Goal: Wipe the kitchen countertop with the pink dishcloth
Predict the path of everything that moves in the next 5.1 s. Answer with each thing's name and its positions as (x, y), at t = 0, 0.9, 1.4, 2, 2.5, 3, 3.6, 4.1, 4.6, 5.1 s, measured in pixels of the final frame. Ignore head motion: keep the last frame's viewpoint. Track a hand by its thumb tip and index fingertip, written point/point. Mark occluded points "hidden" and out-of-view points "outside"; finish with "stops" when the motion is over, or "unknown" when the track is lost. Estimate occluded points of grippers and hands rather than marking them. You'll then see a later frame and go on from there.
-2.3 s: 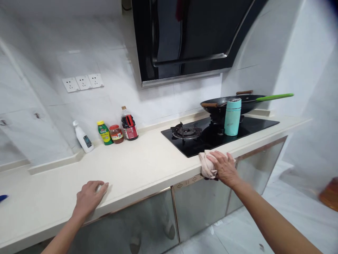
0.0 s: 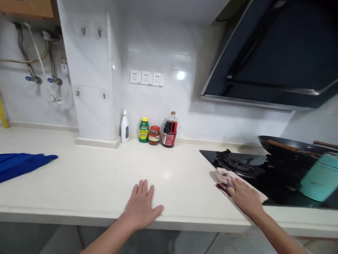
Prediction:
pink dishcloth: (230, 183) (200, 195) (181, 159) (129, 154) (109, 163) (90, 162) (50, 205) (81, 234) (101, 169) (124, 165)
left hand: (163, 208)/(153, 188) (105, 198)/(108, 193) (61, 184)/(61, 186) (48, 181)/(51, 184) (49, 183)/(55, 184) (26, 185)/(36, 179) (31, 184)/(45, 185) (45, 187)/(50, 189) (40, 187)/(46, 188) (45, 186)/(49, 189)
right hand: (230, 187)/(228, 178) (206, 198)/(199, 190) (177, 163)/(179, 160) (126, 158)/(131, 152) (106, 168)/(110, 160) (83, 168)/(91, 160) (41, 227)/(39, 212) (95, 237)/(80, 222) (99, 171)/(103, 164) (117, 173)/(122, 165)

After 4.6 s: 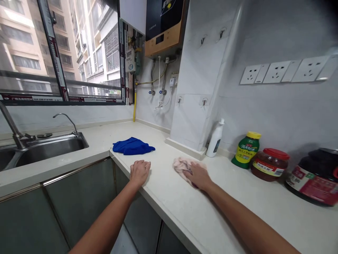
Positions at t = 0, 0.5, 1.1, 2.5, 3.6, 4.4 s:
pink dishcloth: (185, 169) (212, 180) (193, 206) (238, 235) (212, 251) hidden
left hand: (148, 163)/(150, 165) (151, 164)/(151, 167) (151, 164)/(150, 167) (152, 164)/(150, 166) (160, 176)/(161, 176) (178, 205)/(181, 199)
right hand: (184, 172)/(187, 165) (203, 185)/(208, 177) (206, 220)/(197, 199) outside/(240, 225) outside/(203, 249) unknown

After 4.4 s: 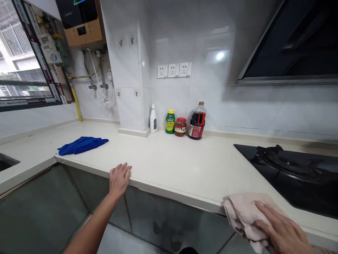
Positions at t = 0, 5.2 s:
right hand: (262, 236)/(250, 224) (192, 185)/(187, 188)

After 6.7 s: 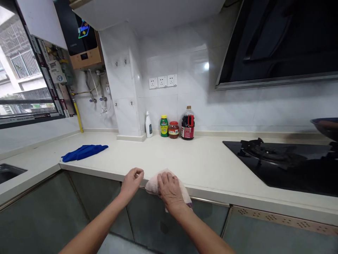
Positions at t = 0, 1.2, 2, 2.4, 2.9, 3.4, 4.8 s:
pink dishcloth: (167, 189) (208, 196) (273, 207) outside (321, 195) (217, 177) (227, 157)
left hand: (143, 173)/(145, 176) (150, 165)/(148, 165) (149, 163)/(148, 164) (149, 163)/(147, 164) (149, 163)/(148, 165) (151, 163)/(149, 164) (156, 169)/(155, 166)
right hand: (160, 186)/(158, 176) (200, 200)/(198, 182) (269, 206)/(264, 191) outside (302, 180)/(304, 174) (199, 175)/(199, 166) (207, 145)/(210, 145)

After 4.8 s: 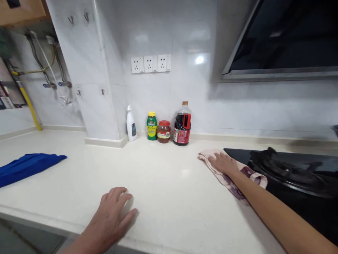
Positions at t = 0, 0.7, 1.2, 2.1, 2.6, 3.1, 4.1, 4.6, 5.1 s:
pink dishcloth: (232, 174) (167, 195) (250, 213) (135, 237) (272, 242) (211, 240) outside outside outside
left hand: (132, 210)/(132, 202) (126, 205)/(126, 196) (97, 200)/(100, 196) (86, 190)/(87, 191) (86, 189)/(87, 189) (87, 190)/(88, 190) (84, 185)/(85, 186) (86, 183)/(86, 184) (87, 184)/(88, 184)
right hand: (206, 155)/(209, 155) (149, 190)/(147, 177) (231, 202)/(226, 187) outside/(115, 219) (246, 224)/(236, 208) outside/(201, 221) outside/(214, 252) outside outside/(288, 249)

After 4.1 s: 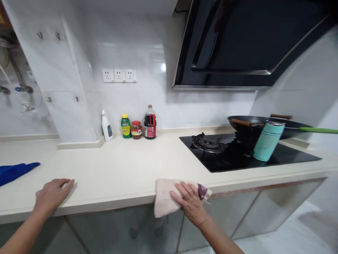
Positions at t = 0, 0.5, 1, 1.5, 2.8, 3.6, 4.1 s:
pink dishcloth: (174, 196) (247, 184) (201, 189) (155, 190) (140, 151) (72, 205) (133, 163)
left hand: (72, 179)/(70, 183) (73, 178)/(70, 182) (73, 179)/(72, 181) (71, 182)/(72, 184) (79, 187)/(79, 186) (65, 182)/(64, 174) (68, 182)/(73, 182)
right hand: (183, 199)/(170, 195) (248, 190)/(245, 173) (209, 191)/(201, 180) (155, 176)/(159, 170) (137, 151)/(137, 147) (68, 205)/(57, 192) (130, 162)/(130, 156)

